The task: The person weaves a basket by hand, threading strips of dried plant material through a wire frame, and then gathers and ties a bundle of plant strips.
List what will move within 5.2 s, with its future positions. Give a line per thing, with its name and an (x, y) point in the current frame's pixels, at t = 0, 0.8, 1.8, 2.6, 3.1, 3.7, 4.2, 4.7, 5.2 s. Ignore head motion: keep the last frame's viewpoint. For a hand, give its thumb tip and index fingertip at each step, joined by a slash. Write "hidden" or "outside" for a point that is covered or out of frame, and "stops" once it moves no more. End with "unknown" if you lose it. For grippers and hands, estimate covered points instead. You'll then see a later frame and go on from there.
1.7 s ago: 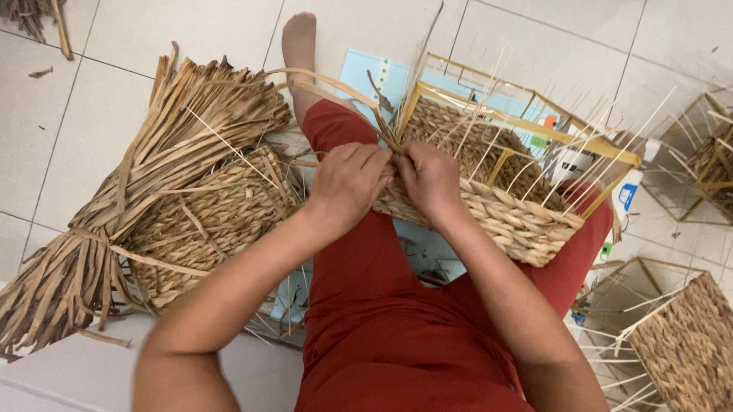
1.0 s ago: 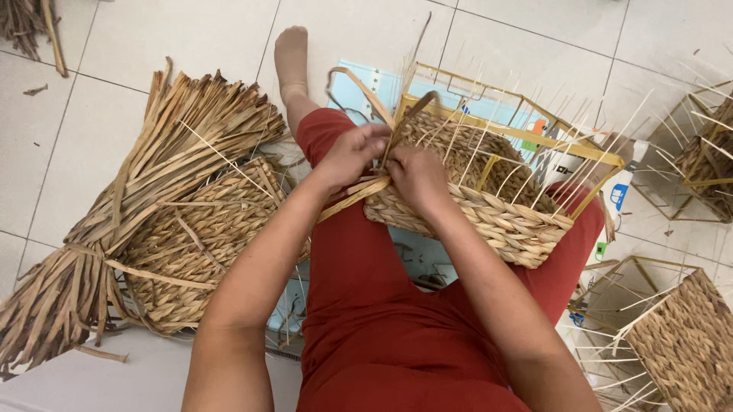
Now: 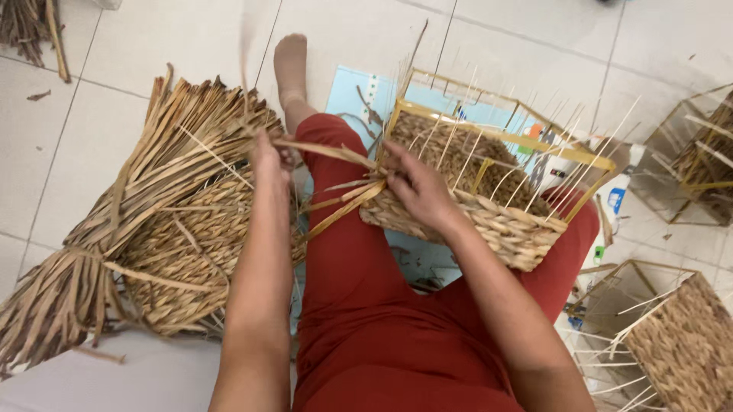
dried plant weaving strands: (338, 158) (420, 187) (361, 222) (377, 216) (379, 214) (380, 215) (384, 214) (386, 214) (382, 229)
left hand: (258, 127)/(281, 132) (375, 183)/(366, 167) (373, 158)/(368, 147) (377, 161)/(382, 151) (376, 162)/(378, 149) (379, 163)/(379, 152) (383, 163)/(384, 153) (382, 163)/(382, 150) (378, 166)/(380, 148)
right hand: (388, 178)/(383, 139) (391, 172)/(385, 169) (391, 185)/(387, 175) (404, 164)/(404, 157) (408, 163)/(411, 160) (410, 157)/(413, 153) (412, 163)/(410, 159) (406, 163)/(408, 159) (394, 189)/(400, 178)

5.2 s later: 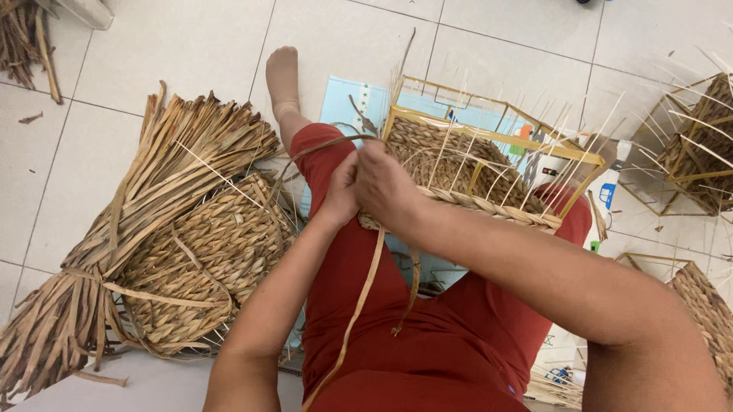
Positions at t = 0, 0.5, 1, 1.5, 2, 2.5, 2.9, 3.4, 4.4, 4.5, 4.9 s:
dried plant weaving strands: (380, 235) (396, 228) (386, 205) (385, 202) (410, 217) (410, 205) (417, 214) (417, 195) (409, 218) (399, 211) (403, 214)
left hand: (374, 173)/(374, 155) (389, 183)/(395, 176) (388, 175)/(389, 170) (374, 189)/(383, 176) (389, 176)/(388, 165) (390, 180)/(394, 176) (391, 178)/(393, 170) (392, 172)/(392, 169) (390, 176)/(387, 165) (389, 174)/(388, 164) (395, 171)/(401, 161)
right hand: (390, 195)/(395, 184) (433, 249)/(442, 245) (440, 226)/(439, 226) (392, 178)/(393, 179) (452, 200)/(473, 165) (412, 194)/(404, 170) (408, 197)/(405, 182) (458, 225)/(433, 238) (404, 196)/(407, 186) (400, 184)/(406, 189) (400, 222)/(427, 213)

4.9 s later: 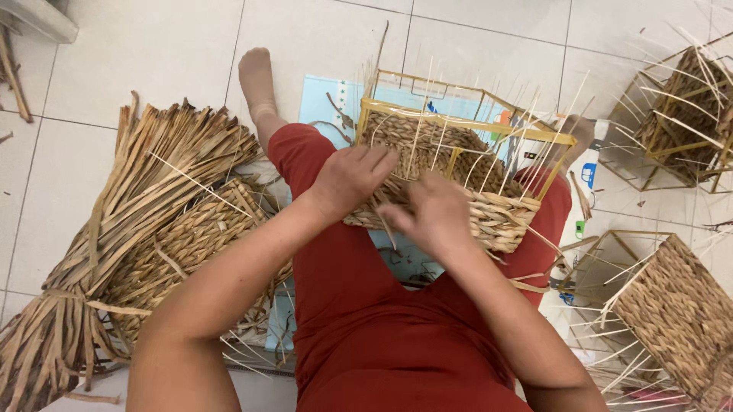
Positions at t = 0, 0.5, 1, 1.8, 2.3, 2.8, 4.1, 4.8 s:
dried plant weaving strands: (389, 206) (442, 197) (420, 223) (416, 202) (421, 200) (441, 180) (428, 189) (437, 194)
left hand: (379, 163)/(384, 153) (384, 175)/(387, 171) (392, 167)/(389, 164) (393, 168)/(392, 160) (403, 191)/(400, 188) (402, 188)/(407, 184) (410, 172)/(403, 176) (416, 183)/(423, 178)
right hand: (387, 214)/(414, 203) (438, 155)/(417, 186) (392, 217)/(386, 187) (423, 186)/(429, 186) (421, 212)/(432, 214) (441, 179)/(441, 179) (433, 189)/(443, 186) (428, 212)/(438, 205)

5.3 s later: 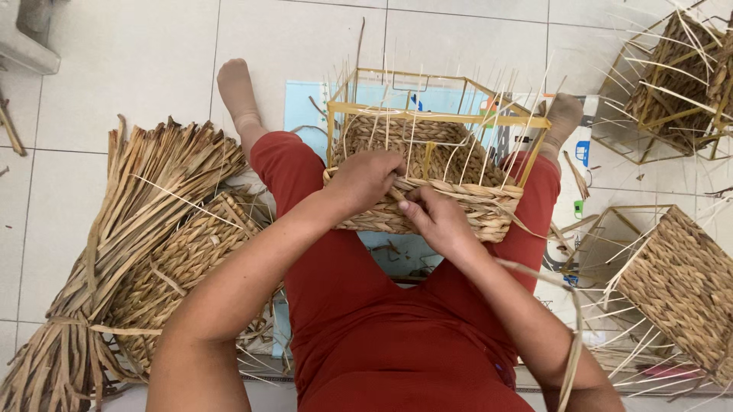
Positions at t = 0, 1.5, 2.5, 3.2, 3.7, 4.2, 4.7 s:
dried plant weaving strands: (412, 190) (446, 200) (427, 199) (417, 203) (413, 212) (395, 218) (395, 218)
long flat dried plant strip: (167, 282) (167, 282) (167, 282) (167, 282) (155, 281) (136, 281) (312, 232)
thin white stick: hidden hidden (212, 342) (221, 238) (170, 242) (143, 256) (68, 296)
left hand: (395, 175)/(398, 174) (406, 174)/(409, 176) (186, 286)/(183, 291) (230, 254)/(229, 256) (197, 256)/(197, 259) (94, 254)/(98, 250) (171, 271)/(181, 266)
right hand: (402, 206)/(414, 208) (466, 188)/(470, 174) (499, 205)/(505, 191) (485, 213)/(489, 198) (484, 218)/(491, 202) (459, 209)/(458, 205) (496, 159)/(490, 165)

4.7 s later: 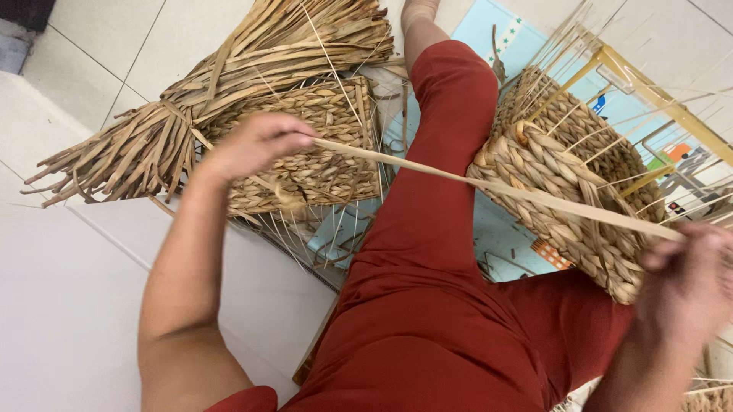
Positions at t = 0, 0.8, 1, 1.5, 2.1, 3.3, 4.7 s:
long flat dried plant strip: (481, 185) (534, 237) (551, 276) (553, 322) (555, 317) (596, 309) (681, 299)
narrow dried plant strip: hidden hidden hidden hidden (290, 214) (443, 116) (662, 272)
left hand: (311, 140)/(318, 141) (367, 167)/(368, 168) (453, 231)/(444, 229) (333, 174)/(339, 167) (299, 178)/(300, 178) (432, 210)/(439, 208) (555, 243)/(567, 236)
right hand: (707, 228)/(694, 230) (669, 245)/(686, 232) (586, 250)/(610, 227) (526, 262)/(530, 249) (539, 265)/(545, 254) (506, 254)/(502, 247) (582, 264)/(594, 258)

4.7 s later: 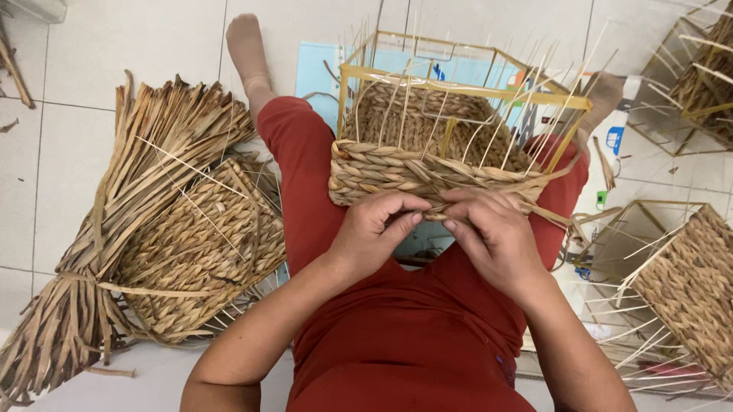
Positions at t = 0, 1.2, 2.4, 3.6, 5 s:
partly woven basket on gold wire frame: (456, 128) (456, 128) (439, 133) (431, 135) (439, 136)
dried plant weaving strands: (493, 183) (493, 183) (510, 183) (524, 195) (450, 174)
long flat dried plant strip: (533, 209) (544, 220) (531, 213) (534, 214) (536, 227)
narrow dried plant strip: (504, 197) (528, 206) (523, 177) (505, 116) (460, 163)
left hand: (418, 218)/(425, 206) (435, 202)/(438, 193) (415, 152)/(415, 147) (421, 154)/(413, 159) (423, 162)/(424, 159)
right hand: (444, 224)/(449, 215) (451, 208)/(453, 195) (422, 168)/(427, 162) (443, 175)/(449, 167) (452, 179)/(468, 159)

